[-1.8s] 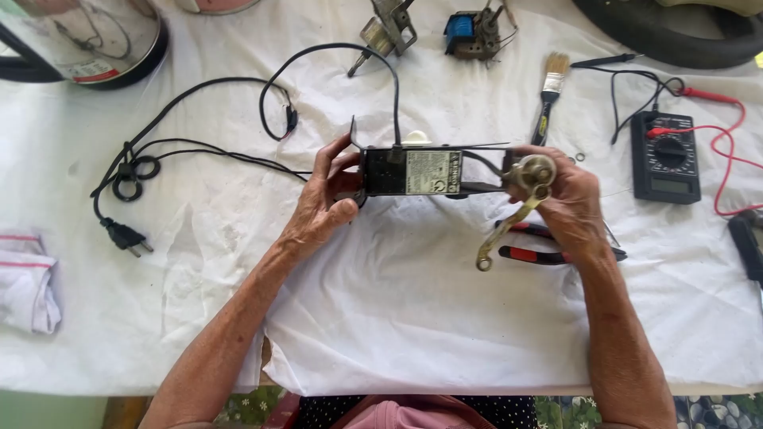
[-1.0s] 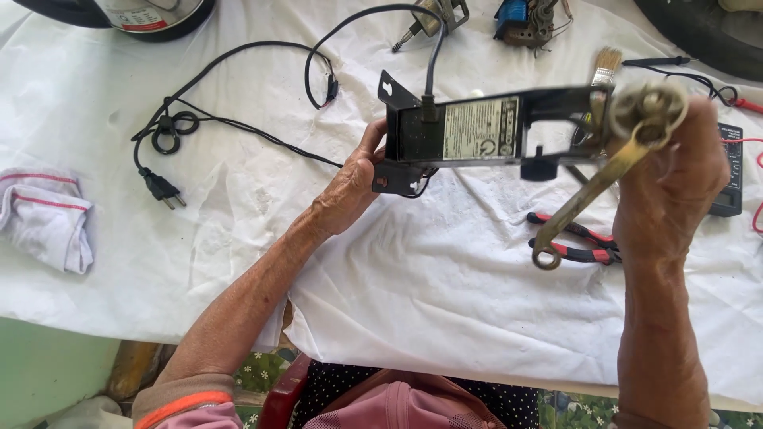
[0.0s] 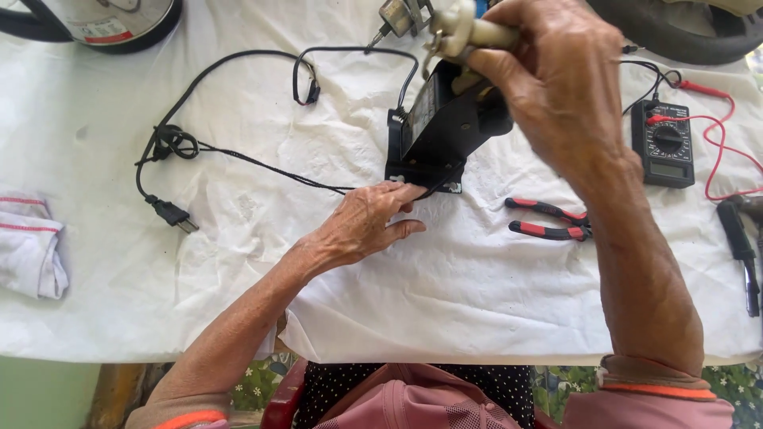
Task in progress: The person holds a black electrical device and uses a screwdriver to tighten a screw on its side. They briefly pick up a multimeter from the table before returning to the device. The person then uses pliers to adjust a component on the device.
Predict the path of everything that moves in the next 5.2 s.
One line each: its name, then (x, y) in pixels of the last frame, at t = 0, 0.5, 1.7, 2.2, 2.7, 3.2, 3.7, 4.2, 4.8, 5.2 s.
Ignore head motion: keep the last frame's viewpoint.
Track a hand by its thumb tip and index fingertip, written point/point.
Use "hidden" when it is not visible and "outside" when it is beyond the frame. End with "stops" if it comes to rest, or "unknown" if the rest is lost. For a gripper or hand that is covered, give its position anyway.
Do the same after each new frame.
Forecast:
black fan mount assembly with power cord: (451, 117) (429, 131) (435, 133) (431, 133) (425, 141) (428, 135) (434, 136) (433, 134) (429, 133) (425, 133)
left hand: (422, 229)/(422, 200) (418, 216)/(424, 200) (417, 189)/(396, 131) (431, 205)/(395, 117) (418, 193)/(396, 113) (412, 184)/(393, 116) (401, 168)/(391, 131) (402, 159)/(393, 129) (400, 167)/(389, 133) (402, 168)/(388, 129)
right hand: (467, 58)/(487, 27) (426, 89)/(441, 48) (443, 156)/(470, 113) (443, 168)/(469, 139) (423, 184)/(458, 147) (550, 107)/(559, 95) (569, 122)/(572, 112) (581, 124)/(581, 114) (589, 130)/(591, 132) (551, 160)/(556, 157)

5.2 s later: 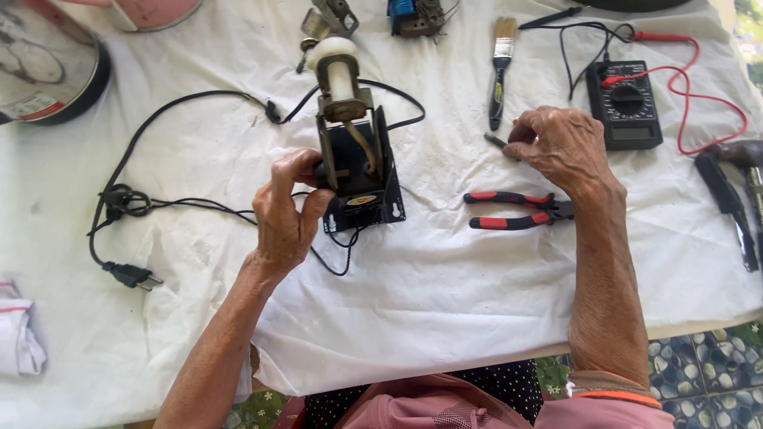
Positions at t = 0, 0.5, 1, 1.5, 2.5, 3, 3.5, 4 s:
dark metal bolt: (501, 144) (468, 119) (413, 153) (412, 162) (415, 146) (416, 149) (415, 146) (416, 153)
left hand: (334, 194)/(317, 155) (328, 190)/(321, 159) (328, 191)/(322, 159) (326, 191)/(323, 160) (329, 190)/(324, 157) (331, 193)/(302, 139) (359, 177)/(325, 127) (357, 175)/(373, 148)
right hand: (508, 148)/(513, 144) (475, 135)/(481, 122) (434, 155)/(435, 148) (427, 163)/(428, 155) (421, 143)/(420, 138) (432, 141)/(433, 127) (442, 144)/(430, 130) (436, 144)/(432, 152)

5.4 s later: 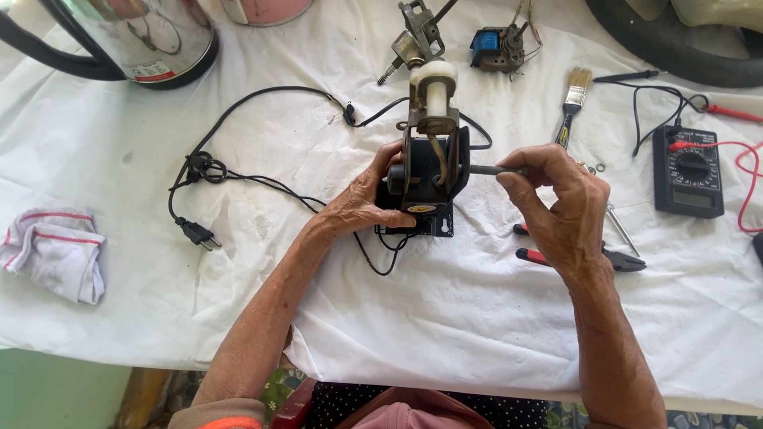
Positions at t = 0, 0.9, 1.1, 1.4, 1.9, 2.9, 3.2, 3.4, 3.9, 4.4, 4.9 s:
black fan mount assembly with power cord: (428, 164) (432, 165) (432, 165) (433, 166) (432, 166) (430, 165) (431, 164) (433, 161) (447, 151) (431, 169) (431, 169)
dark metal bolt: (492, 170) (501, 165) (499, 169) (501, 171) (500, 170) (495, 163) (503, 173) (516, 172) (541, 170) (533, 273) (529, 284)
left hand: (418, 231)/(413, 137) (408, 221)/(412, 145) (406, 221)/(412, 145) (409, 222)/(410, 142) (408, 222)/(409, 142) (408, 220)/(410, 140) (406, 221)/(409, 142) (409, 220)/(409, 141) (431, 206)/(407, 141) (128, 428)/outside (50, 300)/(32, 299)
right hand: (504, 169)/(507, 163) (499, 162)/(509, 155) (500, 166)/(505, 163) (504, 170)/(501, 163) (508, 164)/(506, 164) (503, 152)/(502, 149) (491, 178)/(498, 163) (494, 177)/(493, 164) (552, 192)/(550, 181) (534, 281)/(538, 272) (532, 292)/(536, 284)

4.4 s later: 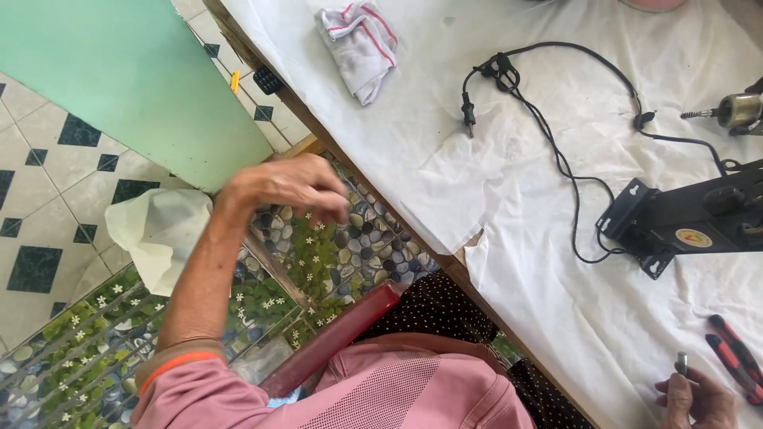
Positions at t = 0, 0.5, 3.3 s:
small black mobile phone: (267, 80) hidden (284, 139)
left hand: (347, 207)/(341, 226) (295, 79)/(290, 68) (301, 157)/(265, 133)

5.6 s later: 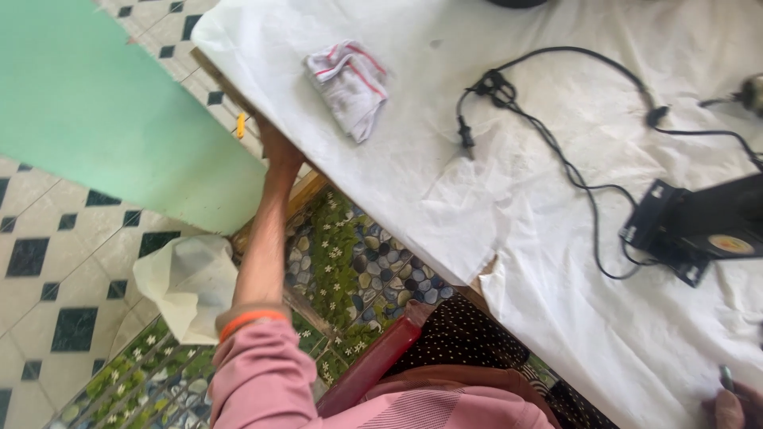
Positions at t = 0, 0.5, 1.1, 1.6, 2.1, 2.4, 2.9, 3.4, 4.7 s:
black fan mount assembly with power cord: (721, 220) (721, 220) (705, 191) (692, 208) (721, 221) (723, 223) (729, 224) (728, 228) (736, 230)
dark metal bolt: (727, 380) (760, 368) outside outside outside outside outside outside outside
left hand: (261, 117)/(264, 104) (345, 142)/(340, 127) (721, 251)/outside (687, 240)/(718, 163) (695, 238)/(725, 163) stops
right hand: (726, 390)/(723, 380) (758, 383)/outside outside outside outside outside outside outside outside

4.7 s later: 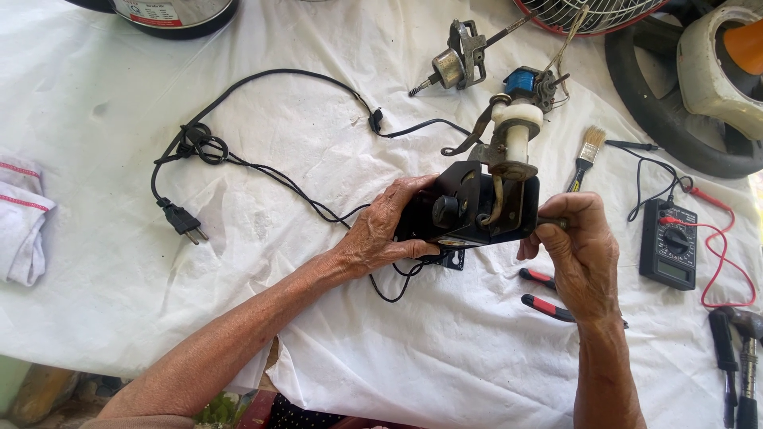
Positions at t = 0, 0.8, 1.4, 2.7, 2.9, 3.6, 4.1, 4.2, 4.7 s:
right hand: (545, 224)/(543, 209) (553, 217)/(536, 214) (556, 223)/(547, 206) (540, 241)/(565, 199) (555, 226)/(558, 215) (565, 219)/(547, 213) (554, 221)/(550, 212) (568, 216)/(538, 224) (564, 217)/(538, 224)

